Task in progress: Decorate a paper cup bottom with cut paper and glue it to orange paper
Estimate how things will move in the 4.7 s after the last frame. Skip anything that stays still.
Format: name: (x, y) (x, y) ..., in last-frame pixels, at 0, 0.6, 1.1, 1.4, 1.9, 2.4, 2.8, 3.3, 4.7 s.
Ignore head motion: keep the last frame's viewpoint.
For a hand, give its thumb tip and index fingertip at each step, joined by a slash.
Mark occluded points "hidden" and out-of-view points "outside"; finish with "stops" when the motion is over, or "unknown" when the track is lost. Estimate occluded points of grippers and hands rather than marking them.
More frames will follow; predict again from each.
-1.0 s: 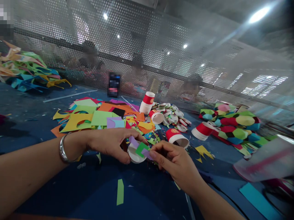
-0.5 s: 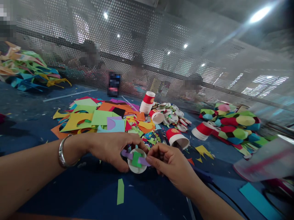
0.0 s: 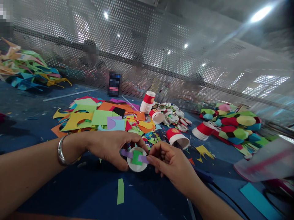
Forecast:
white paper cup bottom: (137, 159) (138, 159) (137, 157) (137, 157) (137, 156) (140, 159) (138, 157) (141, 154) (137, 159)
yellow paper sheet with cutouts: (78, 120) (78, 120) (78, 120) (78, 120) (78, 120) (78, 120) (78, 120) (78, 120) (74, 149)
light blue paper with round cutout: (117, 125) (117, 125) (117, 125) (117, 125) (117, 125) (117, 125) (117, 125) (117, 125) (122, 138)
left hand: (127, 171)/(146, 154) (129, 171)/(147, 154) (128, 169)/(146, 151) (128, 169)/(146, 151) (129, 169)/(146, 150) (131, 174)/(146, 151) (130, 171)/(145, 150) (133, 168)/(148, 147) (121, 137)/(122, 121)
right hand: (147, 156)/(150, 157) (147, 154)/(150, 155) (149, 153)/(151, 153) (149, 153)/(151, 154) (149, 152)/(150, 154) (147, 154)/(149, 155) (150, 153)/(151, 155) (152, 151)/(152, 152) (155, 151)/(155, 153)

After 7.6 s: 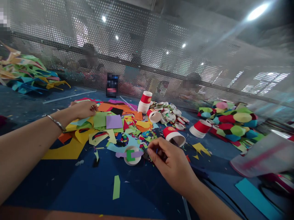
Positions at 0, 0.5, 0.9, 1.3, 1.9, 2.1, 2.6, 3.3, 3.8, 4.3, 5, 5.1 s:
orange paper sheet: (106, 108) (106, 108) (106, 108) (106, 108) (106, 108) (106, 108) (106, 108) (106, 108) hidden hidden (151, 123) (147, 136)
large light green paper sheet: (101, 120) (97, 104) (89, 116) (94, 131) (85, 130) (85, 145) (75, 144) (79, 152) stops
lilac paper square: (114, 122) (113, 117) (113, 120) (115, 119) (86, 136) (86, 157) (96, 138) stops
left hand: (98, 113)/(97, 110) (89, 98)/(86, 100) (100, 103)/(97, 102) (111, 120)/(107, 115) (111, 123)/(100, 125) (110, 131)/(101, 134) (95, 135)/(93, 133) (104, 107)/(104, 105) unknown
right hand: (151, 150)/(150, 152) (151, 150)/(150, 152) (150, 151)/(149, 152) (150, 152)/(149, 153) (150, 153)/(148, 154) (150, 153)/(148, 154) (149, 156)/(147, 156) (145, 158)/(144, 160) (146, 157)/(146, 160) (147, 156)/(146, 159) (159, 140)/(160, 142) (156, 142)/(160, 148)

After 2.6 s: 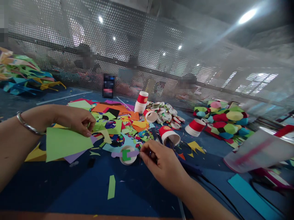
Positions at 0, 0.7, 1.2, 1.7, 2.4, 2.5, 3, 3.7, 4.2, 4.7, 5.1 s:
white paper cup bottom: (128, 156) (128, 156) (128, 156) (128, 156) (128, 156) (128, 156) hidden hidden hidden hidden (135, 136)
purple and green paper strip: (125, 155) (125, 155) (125, 155) (125, 155) (125, 155) (125, 155) hidden hidden hidden hidden (122, 142)
orange paper sheet: (102, 108) (102, 108) hidden hidden (144, 121) (140, 135) (131, 150) (137, 157) (138, 156) (134, 128) (134, 132)
large light green paper sheet: (68, 144) (72, 152) stops
left hand: (91, 135)/(88, 134) (100, 108)/(100, 105) unknown
right hand: (144, 154)/(142, 155) (140, 157)/(139, 159) (141, 156)/(141, 158) (142, 155)/(141, 158) (153, 139)/(155, 141) (151, 141)/(155, 147) (143, 150)/(145, 159) (143, 150)/(154, 162) (144, 148)/(152, 159) (150, 141)/(157, 154) (147, 143)/(149, 148)

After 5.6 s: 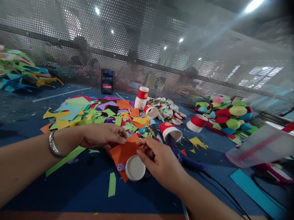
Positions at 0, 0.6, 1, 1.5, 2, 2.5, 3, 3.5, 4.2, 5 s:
white paper cup bottom: (136, 168) (134, 168) (126, 157) (123, 150) (121, 150) (121, 150) (120, 149) (121, 149) (121, 147) (122, 147)
purple and green paper strip: (122, 167) (145, 176) (136, 164) (133, 154) (131, 153) stops
orange paper sheet: (126, 155) (137, 152) (133, 147) (131, 149) stops
blue hot glue gun: (186, 160) (186, 160) (186, 160) (186, 160) (186, 160) (186, 160) (176, 156) stops
left hand: (130, 143)/(127, 142) (137, 183)/(134, 160) (127, 160)/(124, 150) (122, 158)/(121, 147) (122, 156)/(119, 147) (120, 156)/(121, 145) (122, 160)/(126, 139) (118, 156)/(128, 142) (117, 156)/(128, 143) (118, 155)/(126, 144)
right hand: (140, 151)/(138, 148) (144, 146)/(142, 147) (145, 147)/(144, 149) (146, 147)/(144, 149) (147, 145)/(146, 148) (174, 144)/(174, 143) (187, 160)/(184, 151) (190, 165)/(181, 148) (192, 165)/(184, 150) (131, 180)/(130, 152)

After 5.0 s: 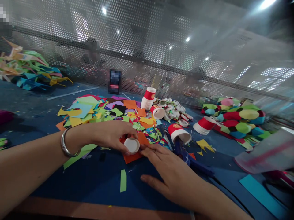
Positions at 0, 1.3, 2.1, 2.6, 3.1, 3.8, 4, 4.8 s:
blue hot glue gun: (185, 156) (185, 157) (202, 156) (218, 183) (180, 187) (176, 184) (175, 183) (165, 187)
right hand: (142, 178)/(140, 151) (198, 166)/(189, 151) (205, 165)/(201, 150) (213, 187)/(210, 174) (183, 193)/(174, 177) (180, 192)/(170, 176) (180, 193)/(170, 175) (170, 192)/(161, 178)

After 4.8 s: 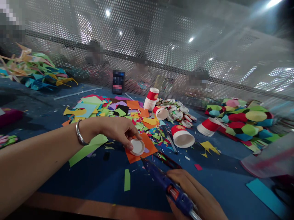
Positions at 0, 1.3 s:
blue hot glue gun: (170, 188) (151, 178)
right hand: (174, 194)/(165, 179) (164, 184)/(154, 181)

